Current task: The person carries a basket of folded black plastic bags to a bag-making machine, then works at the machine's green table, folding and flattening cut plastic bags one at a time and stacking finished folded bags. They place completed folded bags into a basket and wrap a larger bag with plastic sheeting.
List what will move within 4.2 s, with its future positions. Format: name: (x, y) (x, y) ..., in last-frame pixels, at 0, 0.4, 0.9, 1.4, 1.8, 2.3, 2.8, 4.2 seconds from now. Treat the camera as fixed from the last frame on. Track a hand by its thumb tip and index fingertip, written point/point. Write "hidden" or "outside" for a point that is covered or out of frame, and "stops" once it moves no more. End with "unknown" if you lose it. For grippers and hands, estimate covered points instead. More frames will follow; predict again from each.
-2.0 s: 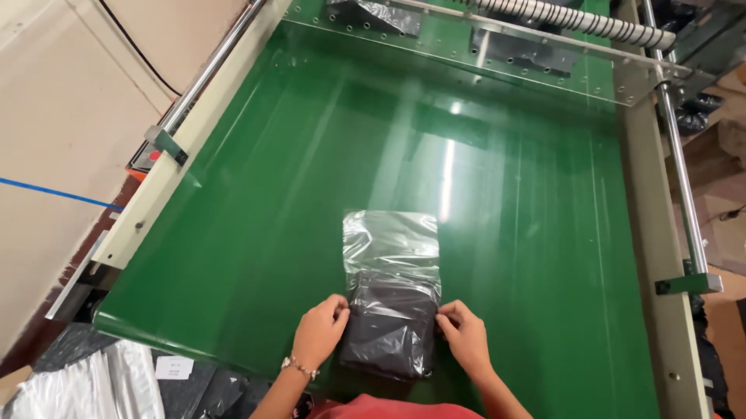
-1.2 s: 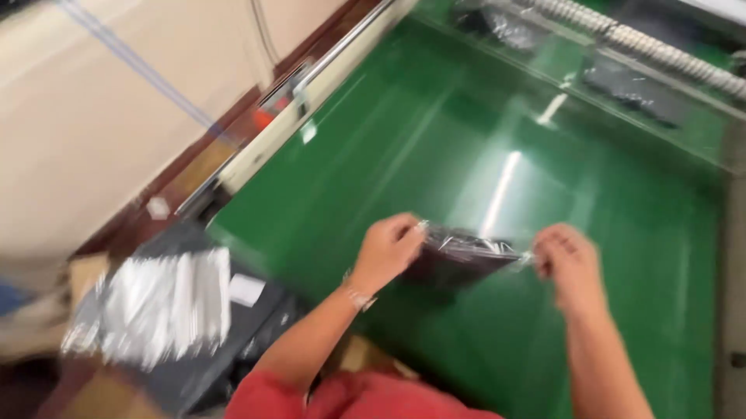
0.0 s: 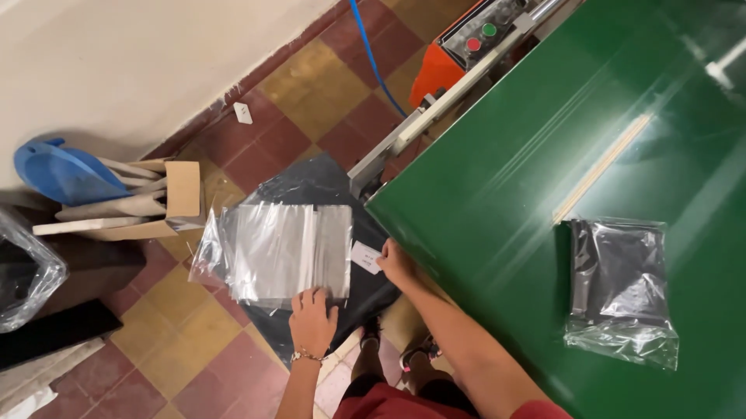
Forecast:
folded black bags in clear sleeve: (618, 283) (618, 283) (607, 286) (601, 269) (598, 265) (582, 276) (619, 319) outside
small white paper label: (366, 257) (373, 263) (569, 406) (635, 369) (641, 295) (628, 288) (713, 354) outside
left hand: (333, 308)/(326, 294) (346, 297)/(340, 283) (606, 371)/(619, 363) (651, 343)/(630, 342) (665, 360)/(647, 354) (685, 327)/(691, 323) outside/(742, 390) outside
right hand: (378, 261)/(385, 255) (386, 277)/(387, 276) outside/(571, 418) (635, 385)/(629, 377) (630, 312)/(627, 303) (629, 337)/(615, 317) outside outside

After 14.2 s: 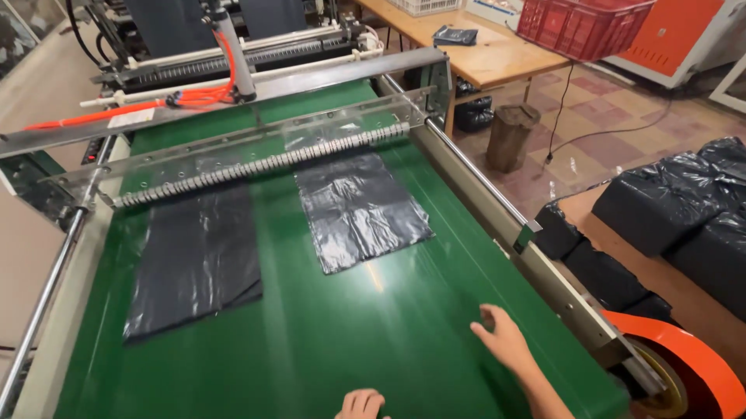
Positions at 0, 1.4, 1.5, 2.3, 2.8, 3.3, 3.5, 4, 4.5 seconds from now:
stack of black plastic bags: (361, 209) (410, 325) (409, 331) (405, 332) (400, 347) (390, 322) (396, 325) (401, 336) (399, 335)
left hand: (391, 412)/(382, 402) outside outside outside (339, 343)/(333, 339) (326, 296)/(308, 283) (357, 309)/(353, 298) (319, 311)/(366, 314) (333, 336)/(349, 346)
right hand: (473, 325)/(481, 307) (500, 385)/(517, 377) (503, 386)/(519, 379) (526, 382)/(513, 354) (478, 318)/(475, 302) (418, 268)/(426, 248) (413, 269)/(412, 241) (427, 278)/(423, 268) (480, 369)/(462, 352)

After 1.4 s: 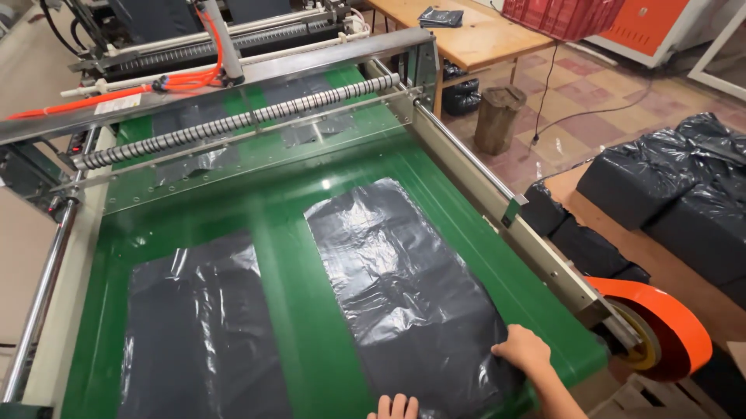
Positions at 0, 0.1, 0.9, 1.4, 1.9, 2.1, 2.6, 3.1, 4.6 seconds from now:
stack of black plastic bags: (408, 297) (407, 302) (404, 301) (400, 314) (387, 294) (392, 298) (397, 303) (397, 305) (402, 323)
left hand: (399, 406)/(410, 409) (397, 407)/(410, 407) outside/(396, 411) (342, 314)/(336, 311) (326, 275)/(307, 263) (357, 283)/(353, 274) (321, 288)/(365, 289) (334, 311)/(350, 319) (336, 318)/(331, 304)
right hand: (494, 349)/(509, 341) (496, 349)/(511, 343) (518, 339)/(506, 316) (472, 287)/(469, 272) (413, 245)/(420, 226) (408, 246)/(406, 220) (422, 252)/(419, 243) (475, 333)/(458, 319) (444, 323)/(438, 319)

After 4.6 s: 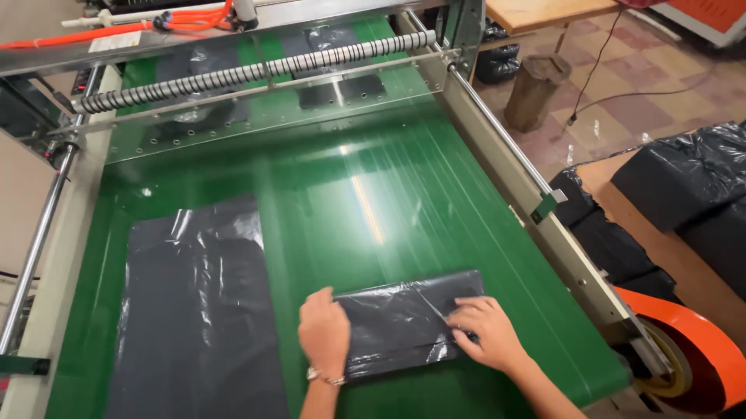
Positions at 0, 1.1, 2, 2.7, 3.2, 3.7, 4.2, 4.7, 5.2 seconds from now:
stack of black plastic bags: (406, 324) (417, 329) (457, 329) (459, 316) stops
stack of black plastic bags: (196, 317) (196, 317) (196, 317) (200, 359) (197, 357) (227, 376) (260, 329) (277, 323) (286, 320)
left hand: (335, 306)/(331, 290) (384, 385)/(378, 392) (420, 315)/(404, 314) outside outside outside (125, 320)/(124, 306) (154, 305)/(145, 291) (165, 304)/(155, 294)
right hand: (452, 328)/(445, 322) (408, 395)/(396, 359) (486, 355)/(481, 354) outside outside outside (269, 277)/(271, 259) (266, 245)/(272, 236) (259, 251)/(253, 219)

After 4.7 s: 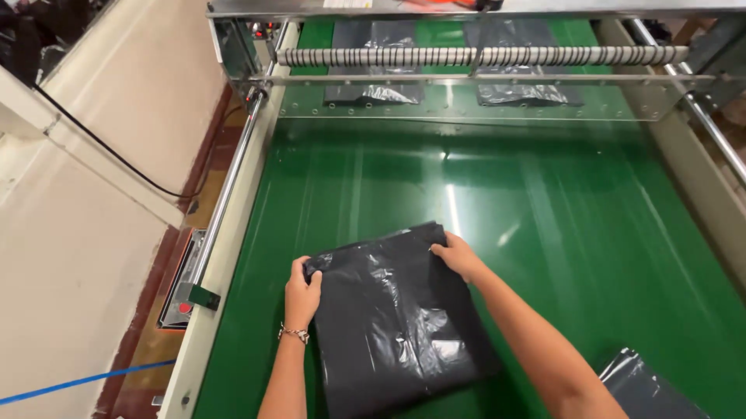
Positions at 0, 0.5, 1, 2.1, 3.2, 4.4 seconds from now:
stack of black plastic bags: (396, 320) (399, 317) (394, 337) (419, 354) (440, 412) outside
left hand: (318, 275)/(311, 258) (346, 286)/(335, 271) (303, 312)/(359, 302) (408, 347)/(395, 314) (426, 402)/(423, 418) outside
right hand: (428, 246)/(431, 236) (417, 249)/(416, 213) (443, 280)/(441, 270) (397, 342)/(407, 302) outside (406, 410)/(407, 394)

